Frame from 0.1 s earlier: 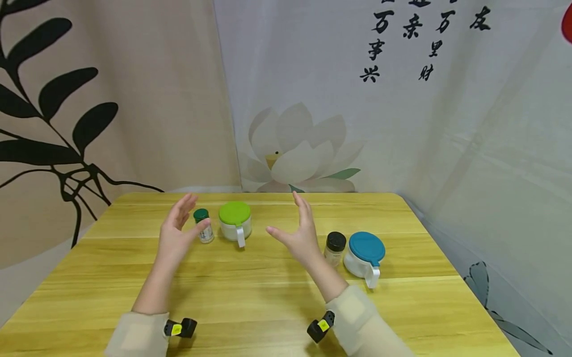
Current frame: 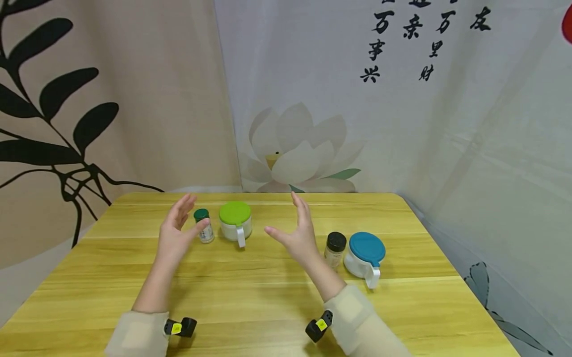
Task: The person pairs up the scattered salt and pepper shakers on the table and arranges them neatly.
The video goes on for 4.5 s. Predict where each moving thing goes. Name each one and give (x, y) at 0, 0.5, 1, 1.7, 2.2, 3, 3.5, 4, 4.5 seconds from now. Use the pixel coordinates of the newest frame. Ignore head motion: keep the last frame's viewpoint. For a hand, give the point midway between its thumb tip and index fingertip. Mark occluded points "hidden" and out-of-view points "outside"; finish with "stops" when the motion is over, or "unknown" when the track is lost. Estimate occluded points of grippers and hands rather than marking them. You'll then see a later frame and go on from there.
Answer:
right hand: (274, 208) (269, 208) (262, 211) (253, 213) (252, 211) (244, 213) (240, 209) stops

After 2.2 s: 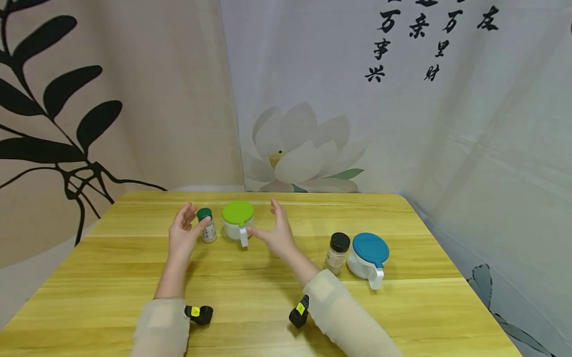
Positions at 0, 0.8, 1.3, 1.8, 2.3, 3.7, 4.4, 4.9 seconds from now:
right hand: (255, 211) (247, 212) (243, 209) (242, 209) (241, 211) (235, 211) stops

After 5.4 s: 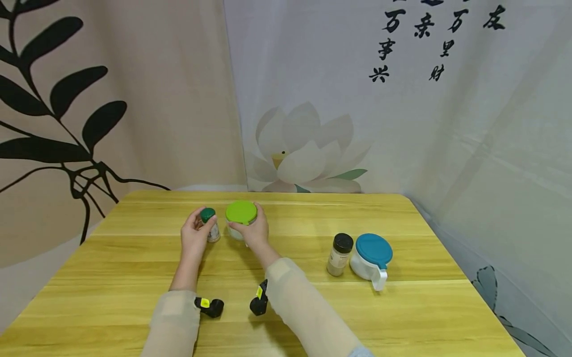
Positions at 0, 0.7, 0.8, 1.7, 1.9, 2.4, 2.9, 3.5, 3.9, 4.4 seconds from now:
white seasoning jar with lime green lid: (242, 220) (242, 221) (242, 221) (246, 218) (248, 218) (251, 219) (254, 220) (257, 223) (258, 224) (260, 228)
left hand: (206, 210) (206, 210) (206, 210) (206, 208) (208, 207) (212, 204) (214, 204) (216, 207) (216, 210) (217, 214)
right hand: (237, 211) (238, 213) (238, 213) (238, 211) (242, 209) (244, 210) (246, 211) (250, 214) (251, 215) (255, 218)

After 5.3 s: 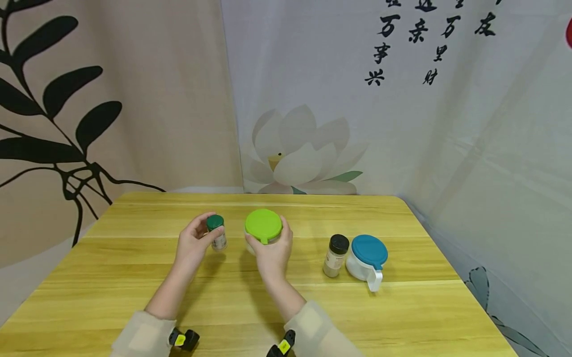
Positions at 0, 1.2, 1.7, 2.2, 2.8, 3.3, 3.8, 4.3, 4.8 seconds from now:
small shaker with dark green cap: (217, 232) (221, 246) (222, 249) (225, 254) (225, 253) (226, 255) stops
white seasoning jar with lime green lid: (263, 233) (263, 246) (265, 249) (265, 252) (263, 255) stops
left hand: (215, 219) (219, 232) (220, 236) (224, 240) (224, 241) (225, 243) stops
right hand: (258, 224) (258, 236) (260, 240) (259, 244) (257, 246) stops

